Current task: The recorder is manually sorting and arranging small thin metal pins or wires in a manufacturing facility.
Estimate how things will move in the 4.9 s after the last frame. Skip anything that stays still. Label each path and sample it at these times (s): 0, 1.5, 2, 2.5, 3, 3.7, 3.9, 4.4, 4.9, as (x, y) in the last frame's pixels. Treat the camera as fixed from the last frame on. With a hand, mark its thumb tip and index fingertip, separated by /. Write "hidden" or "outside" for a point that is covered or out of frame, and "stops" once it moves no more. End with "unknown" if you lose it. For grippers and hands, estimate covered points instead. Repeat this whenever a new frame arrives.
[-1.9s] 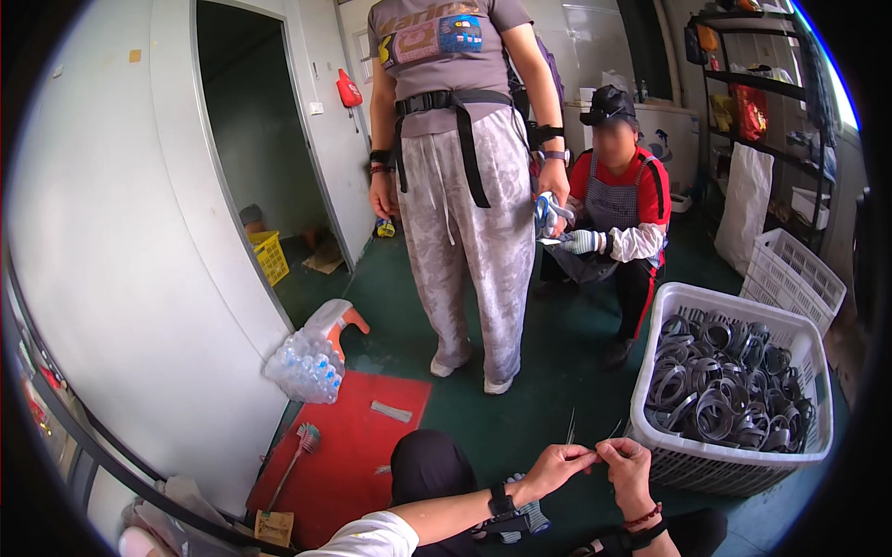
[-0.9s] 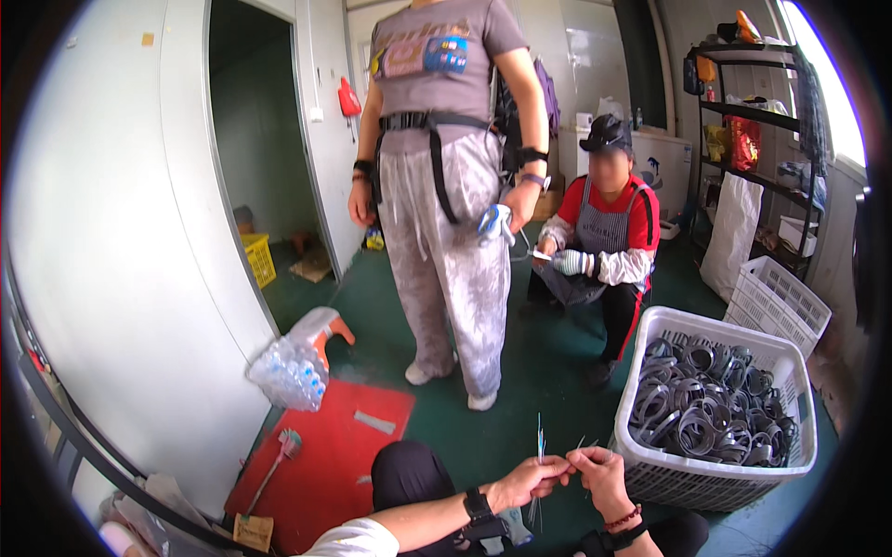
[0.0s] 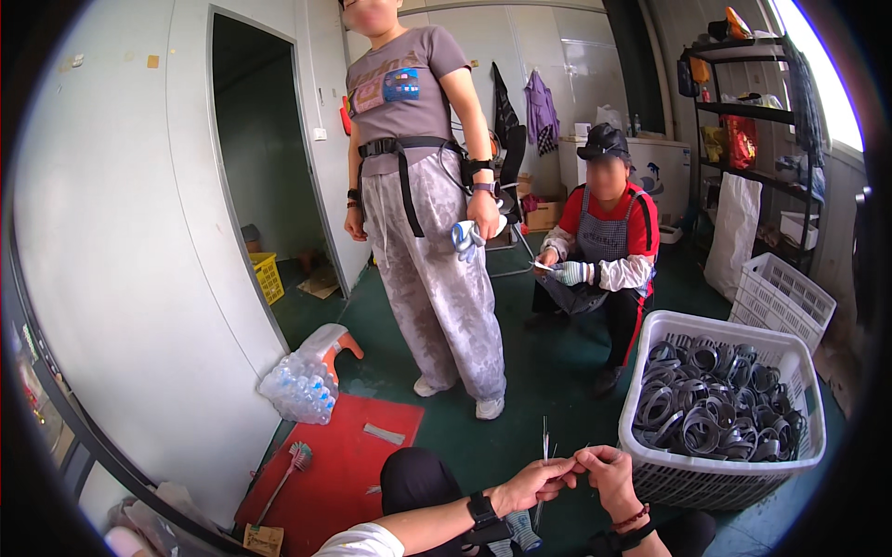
bunch of long straight metal wires: (544, 465) (567, 475) (561, 475) (559, 470) (553, 450) (577, 446) (570, 448) stops
bunch of short folded metal wires: (596, 460) (636, 471) (638, 465) (639, 464) (680, 421) (648, 431) (643, 432) (635, 435) (619, 445)
left hand: (570, 460)/(580, 469) (596, 476)/(599, 477) (592, 476)/(594, 480) (591, 477)/(589, 477) (588, 457)/(585, 457) (611, 453)/(610, 453) (606, 454)/(605, 454) (594, 445)/(596, 448) (600, 450)/(598, 454)
right hand: (584, 453)/(581, 456) (621, 458)/(617, 459) (626, 453)/(619, 453) (626, 451)/(619, 453) (672, 420)/(664, 418) (660, 406)/(644, 403) (658, 401)/(636, 402) (653, 401)/(628, 399) (630, 404)/(611, 398)

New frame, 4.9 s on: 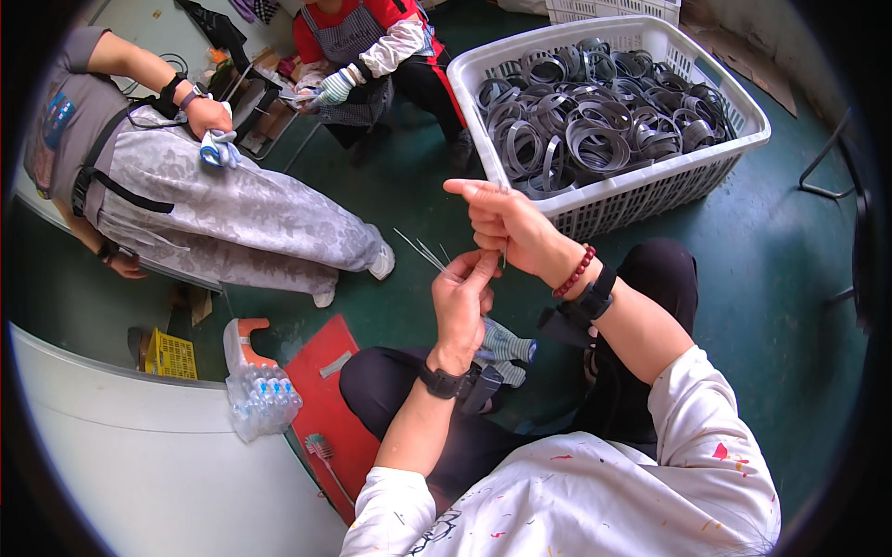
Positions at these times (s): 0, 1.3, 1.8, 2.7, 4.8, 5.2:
bunch of long straight metal wires: (445, 272) (461, 272) (454, 274) (448, 284) (443, 288) (431, 294)
bunch of short folded metal wires: (505, 234) (503, 228) (506, 229) (541, 237) (486, 235) (461, 242)
left hand: (486, 254)/(491, 256) (500, 282)/(502, 274) (471, 265)/(496, 272) (470, 267)/(492, 274) (464, 274)/(487, 281) (459, 274)/(475, 275)
right hand: (474, 183)/(450, 190) (469, 235)/(468, 243) (472, 247)/(475, 252) (498, 229)/(496, 223) (470, 256)/(477, 259) (455, 261)/(462, 263)

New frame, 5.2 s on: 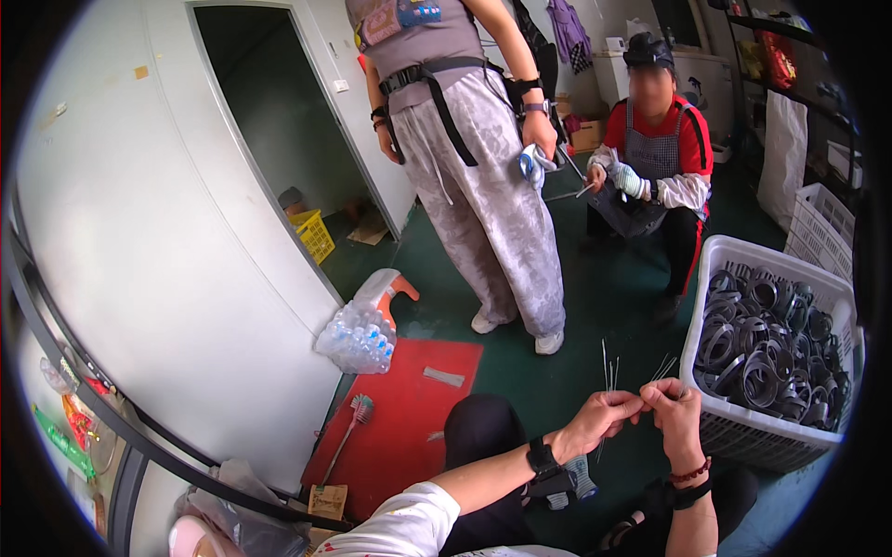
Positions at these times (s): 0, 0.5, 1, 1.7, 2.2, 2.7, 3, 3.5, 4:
bunch of long straight metal wires: (609, 397) (589, 422) (586, 430) (593, 421) (589, 427) (586, 424) (588, 421) (598, 419) (600, 420)
bunch of short folded metal wires: (659, 380) (644, 394) (635, 401) (635, 402) (641, 417) (637, 408) (646, 401) (657, 403) (664, 403)
left hand: (638, 400)/(644, 407) (610, 421)/(621, 429) (609, 429)/(613, 432) (611, 422)/(620, 436) (614, 429)/(620, 433) (613, 421)/(621, 432) (624, 425)/(630, 427) (624, 421)/(635, 426) (632, 426)/(637, 422)
right hand: (647, 389)/(648, 394) (627, 411)/(627, 414) (619, 414)/(621, 418) (621, 417)/(621, 420) (620, 420)/(620, 424) (626, 414)/(625, 416) (639, 409)/(636, 410) (651, 401)/(647, 402) (658, 398)/(652, 400)

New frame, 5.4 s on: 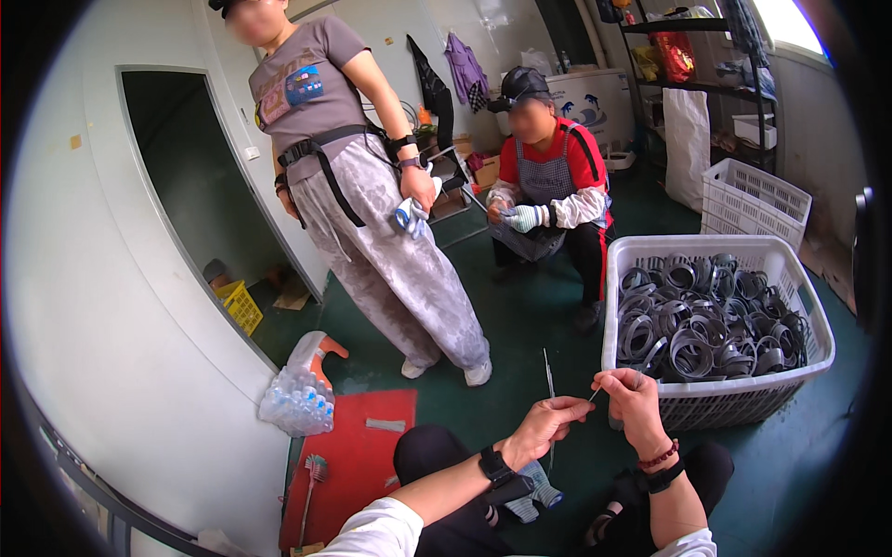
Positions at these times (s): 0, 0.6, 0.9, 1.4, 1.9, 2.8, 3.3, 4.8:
bunch of long straight metal wires: (552, 401) (549, 395) (547, 396) (543, 409) (525, 423) (531, 419) (525, 417) (533, 413)
bunch of short folded metal wires: (620, 384) (612, 390) (609, 390) (597, 398) (588, 418) (601, 416) (592, 412) (593, 400)
left hand: (584, 406)/(590, 406) (584, 407)/(585, 404) (580, 411)/(581, 408) (567, 407)/(576, 419) (557, 432)/(560, 437) (559, 430)/(556, 429) (558, 427)/(554, 426) (566, 413)/(566, 415)
right hand: (607, 376)/(599, 379) (605, 375)/(597, 378) (602, 376)/(594, 379) (595, 375)/(586, 381) (574, 394)/(566, 397) (584, 393)/(576, 396) stops

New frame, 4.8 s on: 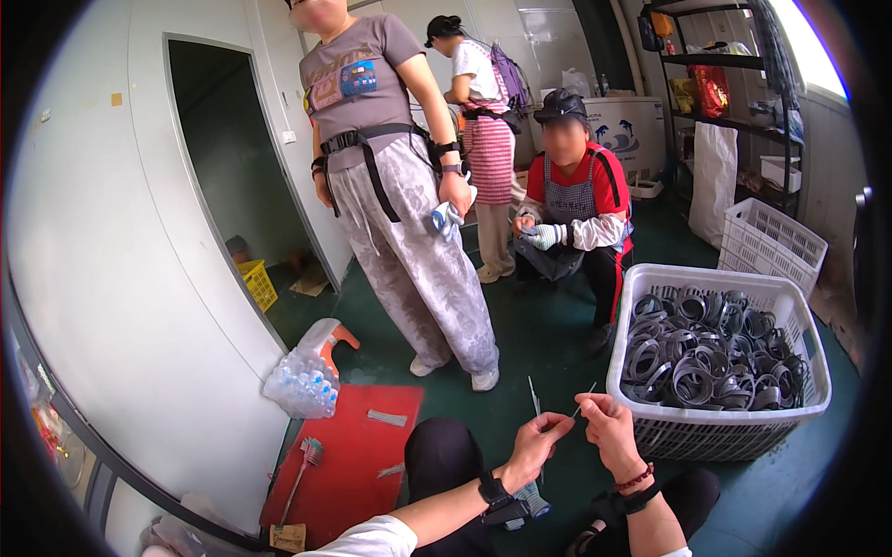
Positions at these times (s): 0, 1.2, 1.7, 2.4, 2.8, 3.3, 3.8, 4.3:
bunch of long straight metal wires: (538, 416) (568, 398) (578, 413) hidden hidden hidden (575, 421) (578, 407)
bunch of short folded metal wires: (596, 409) (631, 406) (620, 416) (618, 415) (617, 415) (613, 405) (615, 417) (616, 412)
left hand: (569, 420)/(569, 422) (595, 424)/(592, 423) (599, 438)/(595, 435) (607, 437)/(597, 438) (609, 435)/(603, 431) (602, 429)/(598, 427) (599, 436)/(593, 429) (596, 436)/(591, 429)
right hand: (588, 400)/(582, 402) (635, 375)/(620, 386) (624, 389)/(615, 384) (625, 391)/(609, 380) (626, 388)/(615, 378) (626, 381)/(613, 370) (616, 390)/(600, 379) (611, 390)/(595, 378)

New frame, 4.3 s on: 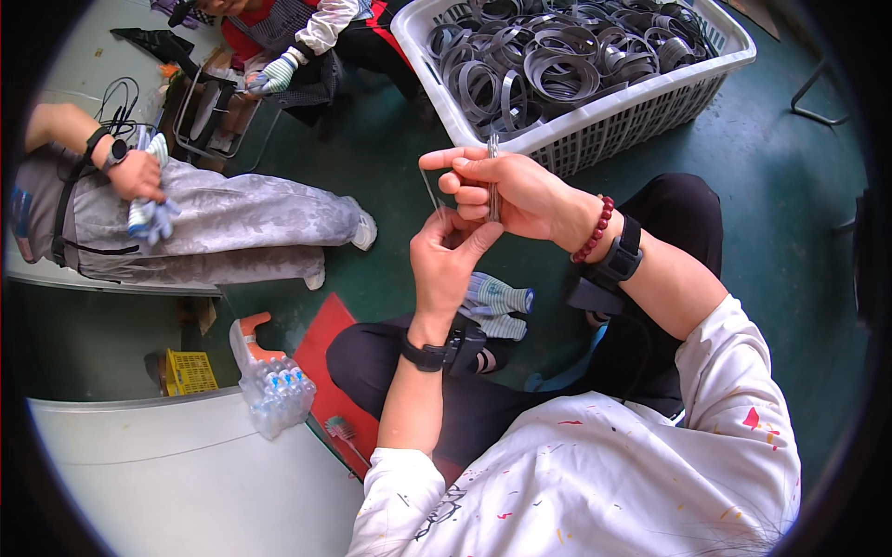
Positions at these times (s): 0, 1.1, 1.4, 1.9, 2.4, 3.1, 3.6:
bunch of long straight metal wires: (440, 213) (448, 208) (445, 209) (443, 212) (445, 220) (397, 253) (345, 270)
bunch of short folded metal wires: (493, 181) (501, 163) (505, 156) (502, 159) (552, 96) (431, 145) (339, 305)
left hand: (495, 227)/(482, 222) (448, 209)/(471, 214) (447, 211)/(469, 215) (444, 213)/(466, 216) (449, 219)/(465, 226) (398, 239)/(420, 239) (335, 244)/(354, 239)
right hand: (461, 161)/(429, 165) (456, 183)/(461, 187) (461, 171)/(455, 160) (458, 173)/(451, 161) (507, 89)/(506, 95) (398, 152)/(403, 152) (317, 309)/(305, 308)

